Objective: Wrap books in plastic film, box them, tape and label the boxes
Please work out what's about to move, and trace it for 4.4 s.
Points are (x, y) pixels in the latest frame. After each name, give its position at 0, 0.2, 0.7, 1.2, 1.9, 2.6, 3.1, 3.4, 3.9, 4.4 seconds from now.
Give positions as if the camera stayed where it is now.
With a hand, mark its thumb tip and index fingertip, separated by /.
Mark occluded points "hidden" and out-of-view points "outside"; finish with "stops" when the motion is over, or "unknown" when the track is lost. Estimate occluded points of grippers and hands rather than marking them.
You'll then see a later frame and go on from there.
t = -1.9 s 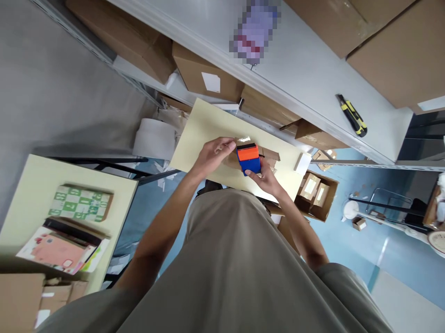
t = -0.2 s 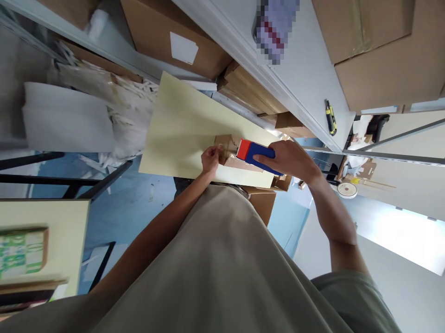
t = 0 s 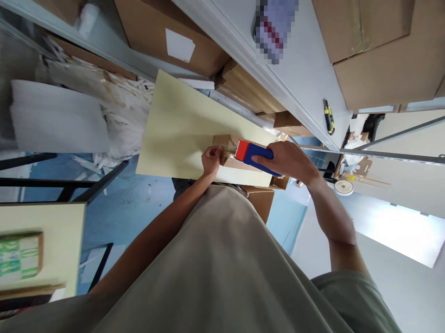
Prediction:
orange and blue tape dispenser: (256, 155) (254, 156) (254, 158) (254, 159) (267, 161) (273, 160) (292, 171) (283, 166) (272, 164) (259, 155)
small brown cardboard box: (227, 151) (229, 152) (230, 151) (234, 154) (243, 155) (245, 156) (249, 158) (245, 157) (245, 156) (234, 152)
left hand: (222, 145)/(221, 150) (220, 150)/(215, 146) (240, 161)/(236, 148) (234, 159)/(233, 144) (234, 160)/(239, 149) (235, 160)/(236, 144) (235, 162)/(233, 148) (233, 162)/(231, 147) (237, 159)/(234, 144) (234, 152)/(218, 136)
right hand: (251, 157)/(267, 163) (248, 158)/(265, 164) (248, 159)/(263, 164) (249, 159)/(265, 167) (259, 161)/(276, 169) (268, 162)/(278, 165) (291, 173)/(292, 174) (280, 167)/(284, 169) (273, 165)/(274, 163) (256, 157)/(257, 159)

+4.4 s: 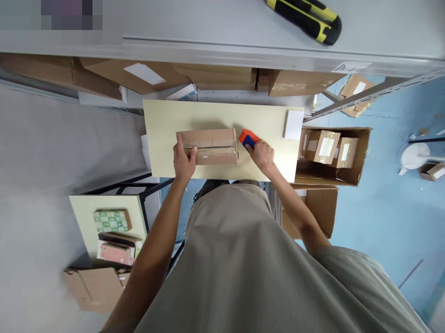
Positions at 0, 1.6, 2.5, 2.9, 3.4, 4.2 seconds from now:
orange and blue tape dispenser: (250, 141) hidden (237, 178) (237, 179) (258, 166) (248, 148)
small brown cardboard box: (207, 146) (182, 134) stops
left hand: (197, 146)/(181, 134) (160, 158)/(159, 145) (216, 184)/(215, 183) (219, 182)/(218, 183) (208, 165)/(206, 167) (198, 147)/(198, 147)

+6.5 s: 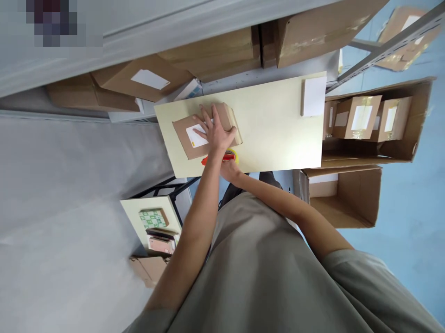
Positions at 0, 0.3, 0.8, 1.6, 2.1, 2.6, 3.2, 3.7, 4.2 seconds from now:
orange and blue tape dispenser: (242, 153) (273, 147) (254, 137) (268, 134) (255, 110) (249, 106) (159, 22) outside outside
small brown cardboard box: (207, 131) (205, 131) (210, 136) (212, 141) (213, 143) (211, 143) (191, 161) (191, 161) (214, 144)
left hand: (233, 130)/(214, 103) (233, 134)/(218, 102) (241, 144)/(227, 117) (237, 153)/(231, 127) (236, 160)/(234, 133) (239, 159)/(237, 132) (182, 108)/(124, 25) (167, 94)/(137, 46) (192, 113)/(189, 114)

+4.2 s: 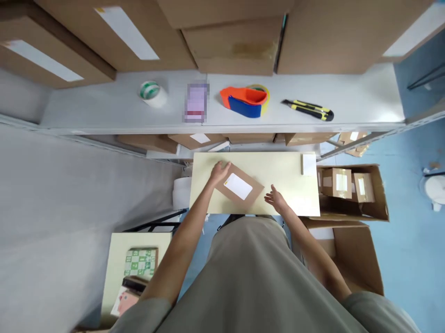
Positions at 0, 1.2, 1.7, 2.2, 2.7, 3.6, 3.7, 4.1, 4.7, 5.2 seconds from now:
small brown cardboard box: (238, 186) (250, 181) (250, 182) (250, 182) (259, 172) stops
white shipping label: hidden hidden hidden hidden hidden (307, 163) (307, 163) (308, 161) (311, 147) (311, 146)
left hand: (230, 163)/(224, 163) (232, 177)/(232, 182) (233, 178)/(232, 180) (236, 181)/(234, 184) (243, 185)/(241, 184) (261, 176)/(261, 168) (264, 176)/(263, 169) (279, 174)/(281, 167) (303, 170)/(307, 164) (306, 170)/(304, 157)
right hand: (271, 182)/(267, 186) (273, 170)/(272, 179) (259, 180)/(271, 179) (265, 183)/(268, 186) (273, 188)/(274, 182) (302, 175)/(302, 156) (303, 175)/(302, 158) (309, 176)/(302, 163) (314, 153)/(311, 147) (314, 143)/(311, 140)

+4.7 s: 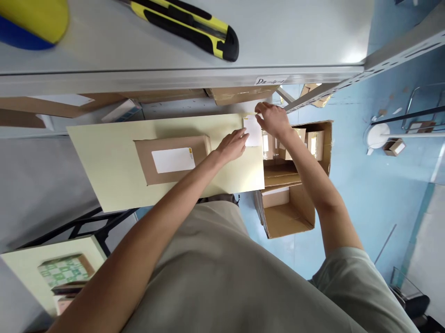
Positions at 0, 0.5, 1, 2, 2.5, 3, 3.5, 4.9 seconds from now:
white shipping label: (252, 110) (252, 108) (249, 108) (283, 100) (208, 164) (137, 195) (32, 249) (30, 241)
left hand: (243, 146)/(250, 135) (249, 142)/(248, 124) (252, 142)/(249, 123) (253, 143)/(250, 123) (188, 193)/(192, 189) (117, 232)/(125, 227) (33, 258)/(58, 249) unknown
right hand: (254, 121)/(253, 110) (255, 106)/(252, 99) (252, 102)/(248, 96) (281, 110)/(278, 105) (217, 157)/(227, 155) (140, 188)/(166, 177) (26, 269)/(33, 261) (15, 247)/(47, 242)

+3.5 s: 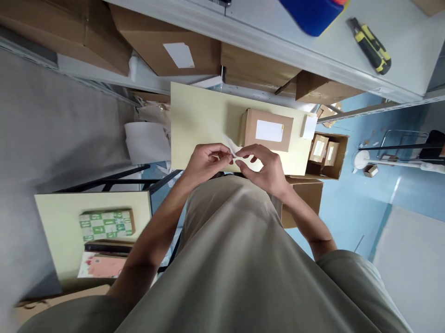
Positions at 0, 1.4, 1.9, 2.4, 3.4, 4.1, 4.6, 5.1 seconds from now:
white shipping label: (234, 151) (216, 148) (234, 155) (243, 153) (285, 144) (271, 137) (263, 131) (263, 130)
white label backing paper: (228, 154) hidden hidden (149, 103) hidden hidden hidden hidden
right hand: (237, 161)/(235, 158) (224, 146)/(230, 152) (241, 159)/(244, 165) (254, 154)/(254, 161) (299, 144)/(294, 146) (289, 137)/(284, 145) (277, 132)/(275, 137) (277, 131)/(274, 136)

